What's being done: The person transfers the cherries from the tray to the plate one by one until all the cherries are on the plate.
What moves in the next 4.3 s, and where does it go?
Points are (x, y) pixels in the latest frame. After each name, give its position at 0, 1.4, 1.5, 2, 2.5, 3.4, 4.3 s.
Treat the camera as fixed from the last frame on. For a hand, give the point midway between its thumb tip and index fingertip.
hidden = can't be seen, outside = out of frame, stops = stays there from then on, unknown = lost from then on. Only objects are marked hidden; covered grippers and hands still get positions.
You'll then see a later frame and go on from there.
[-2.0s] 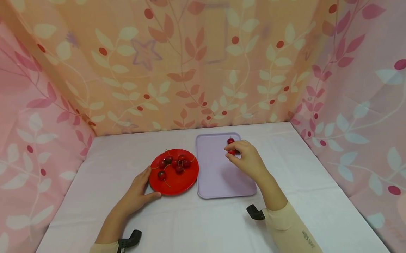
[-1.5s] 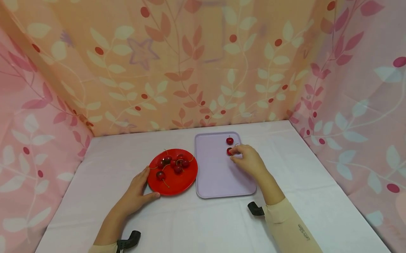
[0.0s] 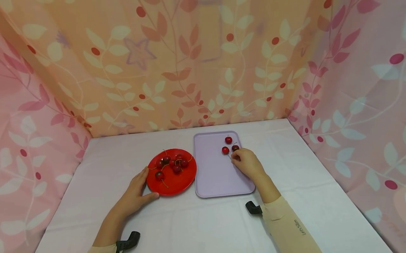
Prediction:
bright red cherry: (225, 150) (224, 150) (224, 150) (221, 151) (218, 151) (199, 157) (174, 164)
right hand: (231, 160) (231, 157) (231, 157) (231, 154) (228, 153) (209, 158) (179, 164)

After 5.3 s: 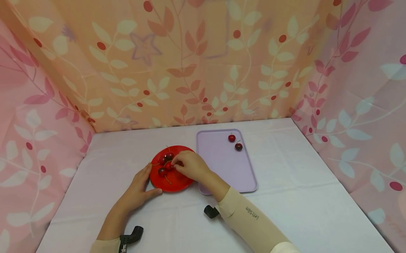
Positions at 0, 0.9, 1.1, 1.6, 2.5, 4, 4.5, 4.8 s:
right hand: (172, 166) (185, 156) (191, 154) (213, 142) (237, 134) (238, 145) (239, 148) (239, 151)

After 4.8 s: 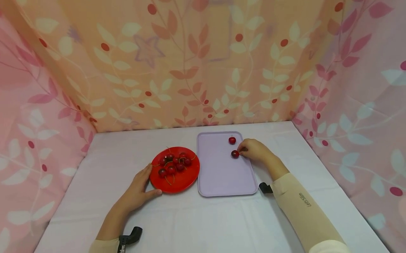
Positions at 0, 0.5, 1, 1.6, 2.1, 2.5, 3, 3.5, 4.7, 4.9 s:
dark red cherry: (235, 154) (234, 153) (230, 150) (221, 154) (214, 158) (204, 160) (187, 163) (175, 167) (171, 179) (171, 179)
right hand: (239, 153) (239, 153) (235, 150) (227, 155) (221, 159) (210, 161) (194, 163) (179, 167) (167, 176) (168, 175)

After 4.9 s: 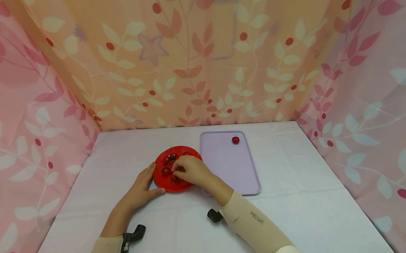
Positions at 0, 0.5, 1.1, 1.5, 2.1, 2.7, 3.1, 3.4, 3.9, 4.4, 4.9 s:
right hand: (172, 174) (178, 169) (193, 154) (220, 135) (235, 132) (236, 134) (235, 136) (235, 137) (234, 136) (233, 135) (228, 137)

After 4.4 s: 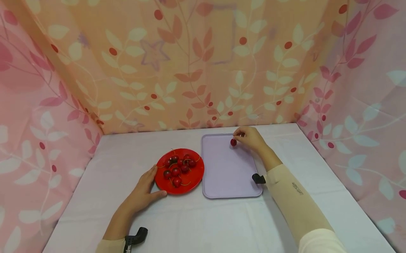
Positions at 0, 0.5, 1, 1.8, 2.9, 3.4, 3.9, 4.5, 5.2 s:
red cherry: (233, 142) (229, 145) (222, 151) (202, 165) (191, 172) stops
right hand: (234, 137) (229, 140) (222, 146) (200, 161) (186, 169) (190, 167) (194, 167) (197, 164) (215, 164)

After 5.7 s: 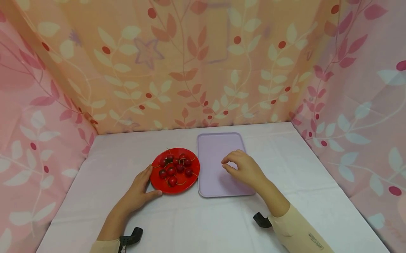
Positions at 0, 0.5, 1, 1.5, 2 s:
right hand: (223, 166) (234, 166) (235, 164) (239, 160) (243, 157)

